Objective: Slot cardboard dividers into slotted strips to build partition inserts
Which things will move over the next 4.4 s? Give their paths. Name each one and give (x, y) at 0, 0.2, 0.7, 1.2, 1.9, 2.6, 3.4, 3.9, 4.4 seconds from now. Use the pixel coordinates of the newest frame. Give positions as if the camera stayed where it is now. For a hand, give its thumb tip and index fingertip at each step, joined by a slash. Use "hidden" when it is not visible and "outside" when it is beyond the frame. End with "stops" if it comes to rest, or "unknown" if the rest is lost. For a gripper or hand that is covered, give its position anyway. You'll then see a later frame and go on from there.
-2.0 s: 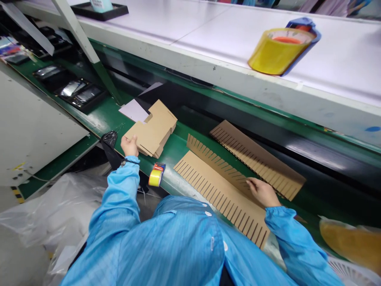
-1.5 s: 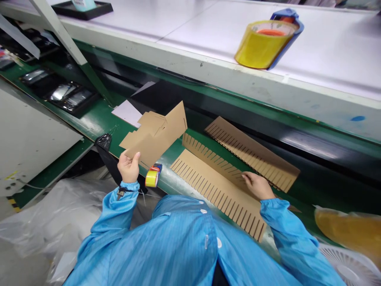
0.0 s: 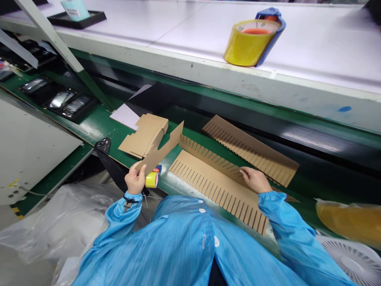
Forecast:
long slotted cardboard strip: (221, 164) (221, 163) (223, 163) (223, 162) (225, 164) (234, 162) (255, 170) stops
long slotted cardboard strip: (217, 189) (217, 189) (217, 189) (217, 189) (217, 189) (217, 189) (217, 188) (209, 189) (213, 205)
notched cardboard divider: (160, 154) (160, 155) (162, 154) (160, 154) (162, 153) (174, 152) (173, 151) (175, 149) (177, 148)
left hand: (144, 166)/(139, 163) (146, 167)/(142, 164) (148, 164)/(144, 161) (143, 165)/(137, 164) (143, 163)/(138, 160) (159, 161)/(156, 158) (159, 156)/(157, 152) (161, 152)/(159, 148) (164, 151)/(159, 147)
right hand: (241, 171)/(238, 170) (241, 171)/(238, 170) (241, 170)/(237, 170) (241, 170)/(237, 169) (239, 170)/(235, 169) (252, 165)/(248, 164) (218, 204)/(211, 188) (218, 226)/(217, 199) (242, 249)/(231, 227)

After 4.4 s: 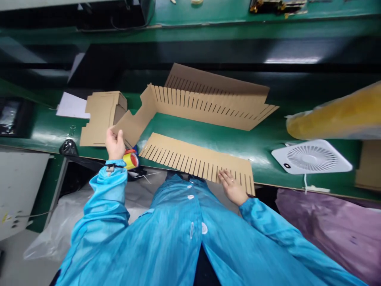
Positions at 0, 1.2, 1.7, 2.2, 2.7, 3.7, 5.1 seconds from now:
long slotted cardboard strip: (198, 160) (199, 172) (196, 166) (195, 164) (198, 158) (197, 158) (186, 160)
notched cardboard divider: (138, 122) (141, 115) (142, 115) (141, 117) (145, 122) (143, 128) (148, 141)
left hand: (122, 130)/(119, 128) (126, 117)/(122, 114) (127, 118)/(123, 116) (127, 123)/(126, 123) (133, 137)/(134, 133) (131, 146)/(131, 141) (149, 158)/(152, 156)
right hand: (227, 184)/(216, 171) (232, 170)/(224, 176) (233, 168)/(221, 169) (235, 167)/(221, 169) (238, 159)/(227, 160) (238, 159)/(226, 159) (140, 141)/(144, 142)

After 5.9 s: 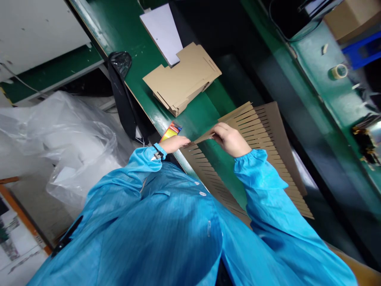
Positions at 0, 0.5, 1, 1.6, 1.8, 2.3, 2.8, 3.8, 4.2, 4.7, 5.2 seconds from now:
long slotted cardboard strip: (257, 141) (257, 141) (257, 141) (257, 141) (257, 141) (264, 156) (264, 155) (264, 161) stops
long slotted cardboard strip: (211, 179) (213, 179) (213, 179) (211, 178) (213, 183) (222, 190) (218, 193) (206, 182) stops
notched cardboard divider: (205, 137) (208, 134) (207, 135) (206, 135) (213, 128) (219, 125) (213, 124) stops
notched cardboard divider: (183, 77) (183, 77) (183, 77) (183, 77) (183, 77) (183, 77) (183, 77) (179, 76) (179, 75) (252, 71) (284, 147)
left hand: (185, 144)/(185, 148) (187, 141)/(189, 145) (187, 141)/(189, 145) (189, 141)/(192, 143) (189, 141)/(192, 143) (200, 140)/(201, 131) (184, 137)/(192, 131) (158, 82)/(148, 77) (155, 77)/(151, 75) (193, 119)/(202, 110) (219, 165)/(250, 171)
right hand: (210, 135)/(209, 137) (214, 132)/(212, 135) (213, 133)/(212, 135) (209, 136)/(205, 138) (205, 141)/(197, 138) (261, 146)/(264, 139) (255, 142)/(255, 134) (258, 197)/(260, 187) (242, 194)/(240, 185) (243, 177)/(249, 155) (268, 166)/(245, 149)

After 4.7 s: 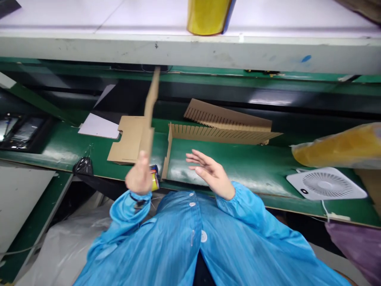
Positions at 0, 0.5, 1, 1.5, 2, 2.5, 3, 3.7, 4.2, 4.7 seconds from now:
notched cardboard divider: (149, 119) (194, 140) (197, 142) (170, 143) (162, 140) (160, 140) (157, 141) (160, 142) (158, 141) (156, 141)
left hand: (145, 166)/(143, 158) (177, 178)/(179, 173) (199, 184)/(203, 176) (174, 148)/(174, 137) (173, 148)/(175, 136) (167, 179)/(168, 175) (168, 179)/(167, 181) stops
right hand: (196, 171)/(191, 154) (205, 150)/(192, 149) (212, 164)/(213, 149) (189, 164)/(188, 147) (182, 161)/(181, 145) (180, 160)/(179, 146) (175, 163)/(179, 148) (174, 166)/(181, 153) stops

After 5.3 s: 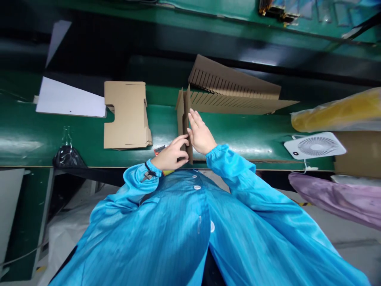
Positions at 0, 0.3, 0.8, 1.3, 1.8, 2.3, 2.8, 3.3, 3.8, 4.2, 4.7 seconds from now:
notched cardboard divider: (126, 114) (126, 114) (128, 117) (126, 117) (114, 113) (214, 104) (219, 119) (208, 120) (201, 116) (198, 116) (196, 117)
left hand: (187, 160)/(187, 162) (186, 157)/(187, 155) (117, 135)/(110, 138) (106, 136)/(104, 138) (93, 136)/(93, 137) (222, 175)/(229, 164) (194, 164)/(194, 156) (193, 163)/(194, 157) (191, 161)/(193, 161) stops
right hand: (189, 130)/(187, 115) (186, 131)/(185, 117) (188, 136)/(183, 125) (189, 139)/(183, 130) (189, 140)/(183, 134) (230, 128)/(235, 103) (237, 124)/(227, 110) (220, 123)/(210, 114) (209, 125)/(201, 121) (202, 125)/(197, 125) (198, 137)/(195, 129)

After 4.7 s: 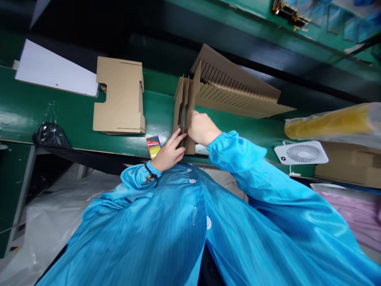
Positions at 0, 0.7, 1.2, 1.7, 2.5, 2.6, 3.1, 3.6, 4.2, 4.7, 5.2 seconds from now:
notched cardboard divider: (119, 95) (119, 95) (119, 95) (120, 101) (213, 88) (224, 95) (227, 113) (221, 112) (213, 107) (206, 106) (201, 111)
left hand: (183, 152)/(184, 153) (183, 153)/(184, 155) (185, 153)/(187, 151) (107, 121)/(93, 121) (216, 163)/(224, 146) (211, 164)/(218, 149) (192, 156)/(193, 147) (189, 155)/(191, 149) (188, 152)/(188, 154) stops
right hand: (193, 129)/(190, 121) (193, 113)/(200, 95) (188, 127)/(189, 114) (192, 133)/(189, 125) (222, 123)/(217, 115) (241, 125)/(242, 113) (244, 125)/(246, 115) (235, 122)/(236, 110) (221, 118)/(222, 108) (206, 129)/(207, 115) (195, 132)/(204, 119)

